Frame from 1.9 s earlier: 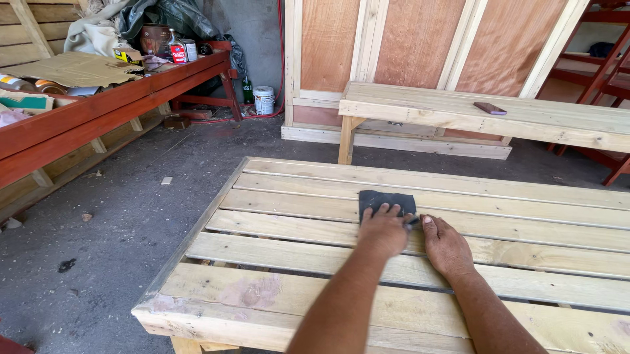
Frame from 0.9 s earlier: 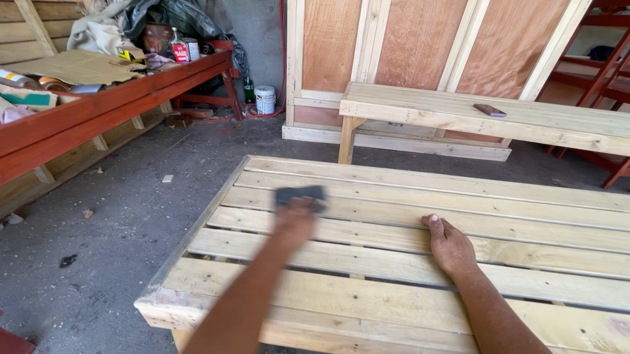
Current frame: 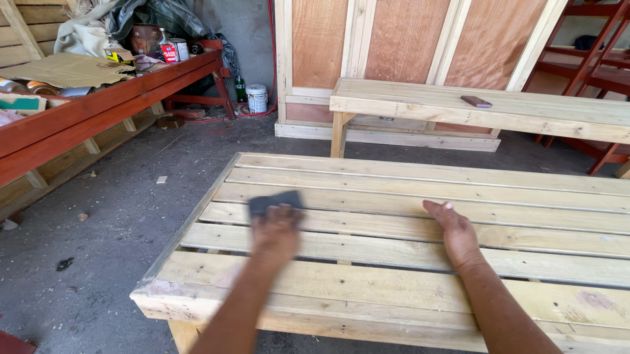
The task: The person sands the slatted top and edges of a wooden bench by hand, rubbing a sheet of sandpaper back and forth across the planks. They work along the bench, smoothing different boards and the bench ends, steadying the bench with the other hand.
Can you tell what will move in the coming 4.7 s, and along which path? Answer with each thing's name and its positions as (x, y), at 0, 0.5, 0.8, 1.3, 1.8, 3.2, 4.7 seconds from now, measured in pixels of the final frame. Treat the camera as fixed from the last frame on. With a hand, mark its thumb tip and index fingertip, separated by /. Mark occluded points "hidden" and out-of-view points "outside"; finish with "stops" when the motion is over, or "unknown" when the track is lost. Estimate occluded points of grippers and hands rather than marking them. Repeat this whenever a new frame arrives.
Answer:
dark gray sandpaper sheet: (275, 205) (237, 187) (323, 176) (293, 158) (269, 153) (294, 154) (264, 152)
left hand: (295, 226)/(300, 211) (259, 189)/(256, 189) (341, 180)/(349, 173) (295, 160)/(313, 159) (274, 164)/(289, 169) (299, 172)/(306, 174) (264, 164)/(276, 166)
right hand: (448, 200)/(425, 203) (433, 202)/(423, 207) (409, 190)/(399, 196) (387, 177)/(378, 186) (376, 184)/(370, 189) (365, 197)/(366, 193) (371, 196)/(368, 190)

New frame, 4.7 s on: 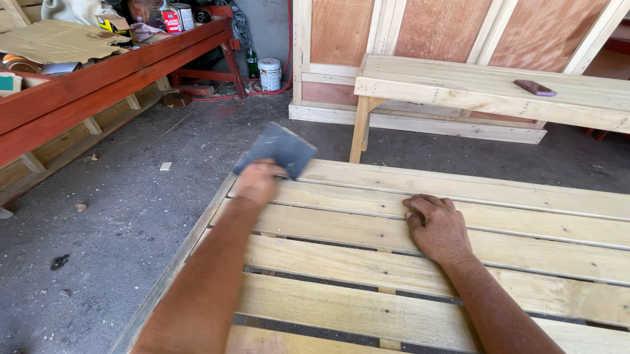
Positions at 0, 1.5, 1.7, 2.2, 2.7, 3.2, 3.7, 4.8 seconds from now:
dark gray sandpaper sheet: (278, 153) (347, 186) (324, 183) (289, 195) (343, 221) (514, 296) (368, 264) (172, 292)
left hand: (277, 168)/(292, 170) (345, 205)/(360, 204) (319, 200)/(337, 201) (329, 208)/(326, 183) (369, 249)/(372, 222) (558, 352)/(563, 319) (405, 293)/(398, 247) (221, 299)/(211, 259)
right hand: (410, 216)/(407, 206) (469, 230)/(465, 213) (475, 229)/(472, 213) (513, 223)/(502, 213) (556, 253)/(543, 244) (590, 264)/(556, 252) (554, 259)/(523, 252) (416, 250)/(405, 232)

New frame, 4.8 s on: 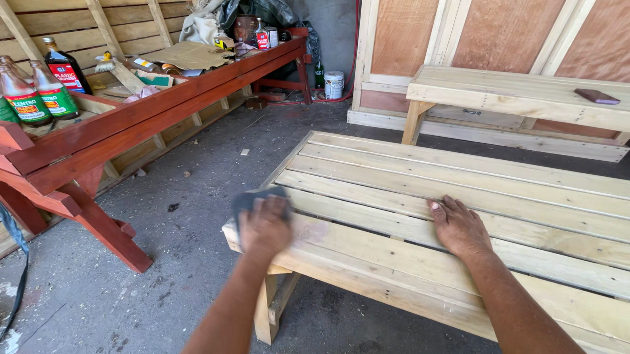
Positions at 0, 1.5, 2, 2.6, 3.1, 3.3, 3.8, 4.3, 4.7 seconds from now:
dark gray sandpaper sheet: (261, 206) (439, 197) (525, 227) (524, 236) (519, 237) (517, 246) (497, 229) (492, 217) (490, 227)
left hand: (290, 216)/(285, 193) (392, 163)/(400, 168) (396, 181)/(399, 187) (395, 184)/(390, 191) (446, 215)/(448, 206) (451, 218)/(452, 206) (442, 222)/(456, 210) (433, 204)/(446, 206) (432, 211)/(443, 212)
right hand: (432, 202)/(428, 195) (444, 218)/(447, 199) (513, 242)/(530, 225) (501, 255)/(496, 238) (490, 254)/(497, 239) (489, 263)/(492, 245) (472, 246)/(477, 232) (469, 232)/(474, 217) (461, 243)/(469, 226)

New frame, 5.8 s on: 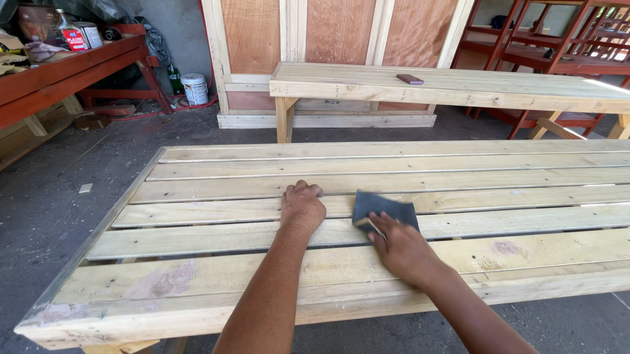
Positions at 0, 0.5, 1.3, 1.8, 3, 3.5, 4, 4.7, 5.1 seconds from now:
dark gray sandpaper sheet: (385, 212) (380, 212) (370, 209) (372, 215) (436, 189) (460, 192) (467, 194) (396, 189) (420, 189)
left hand: (313, 205)/(321, 195) (315, 208)/(323, 197) (313, 205)/(323, 197) (314, 205)/(322, 197) (310, 200)/(321, 198) (310, 202)/(322, 200) (308, 202)/(321, 197) (306, 198)/(319, 194) (270, 185)/(281, 172)
right hand: (370, 232)/(374, 216) (365, 231)/(365, 216) (355, 232)/(355, 215) (356, 240)/(354, 222) (405, 195)/(406, 190) (422, 198)/(430, 178) (441, 194)/(452, 188) (373, 205)/(369, 196) (385, 195)/(393, 183)

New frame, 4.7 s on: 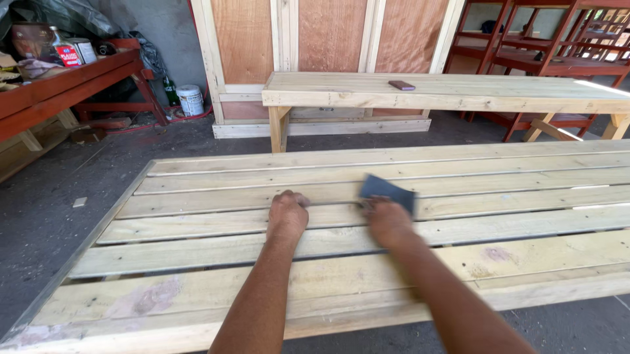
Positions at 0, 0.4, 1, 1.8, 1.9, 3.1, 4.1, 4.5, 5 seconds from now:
dark gray sandpaper sheet: (387, 197) (411, 196) (404, 195) (394, 196) (322, 201) (420, 238) (338, 223) (318, 223) (232, 231)
left hand: (296, 208)/(310, 203) (259, 196)/(270, 182) (241, 191)/(244, 178) (248, 176)/(250, 187) (248, 173)/(250, 188) (264, 198)/(265, 197) (184, 224)/(177, 214) (184, 225)/(179, 214) (187, 221)/(182, 210)
right hand: (365, 213)/(361, 204) (376, 203)/(384, 191) (366, 201)/(375, 188) (354, 200)/(362, 183) (293, 215)/(298, 202) (387, 257)/(383, 233) (357, 248)/(349, 242) (339, 254)/(334, 258) (259, 263)/(244, 270)

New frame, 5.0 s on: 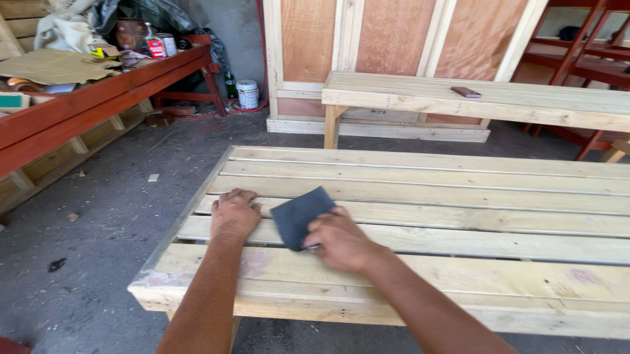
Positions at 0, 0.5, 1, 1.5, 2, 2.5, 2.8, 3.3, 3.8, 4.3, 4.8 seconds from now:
dark gray sandpaper sheet: (304, 217) (309, 240) (300, 258) (305, 258) (325, 258) (343, 249) (305, 234) (306, 274) (428, 253) (463, 278) (537, 268)
left hand: (261, 204)/(255, 193) (241, 183)/(243, 181) (244, 189)/(248, 188) (251, 196)/(252, 194) (248, 198)/(250, 196) (249, 200)/(249, 198) (252, 203)/(254, 201) (249, 199)/(250, 198) (270, 194)/(273, 196) (326, 187)/(328, 190) (335, 194)/(334, 195)
right hand: (326, 251)/(312, 255) (294, 274)/(285, 248) (280, 299)/(273, 267) (289, 297)/(277, 269) (311, 299)/(302, 264) (326, 284)/(317, 252) (291, 270)/(286, 246) (303, 327)/(278, 275) (401, 281)/(399, 242) (412, 305)/(420, 264) (490, 268)/(487, 246)

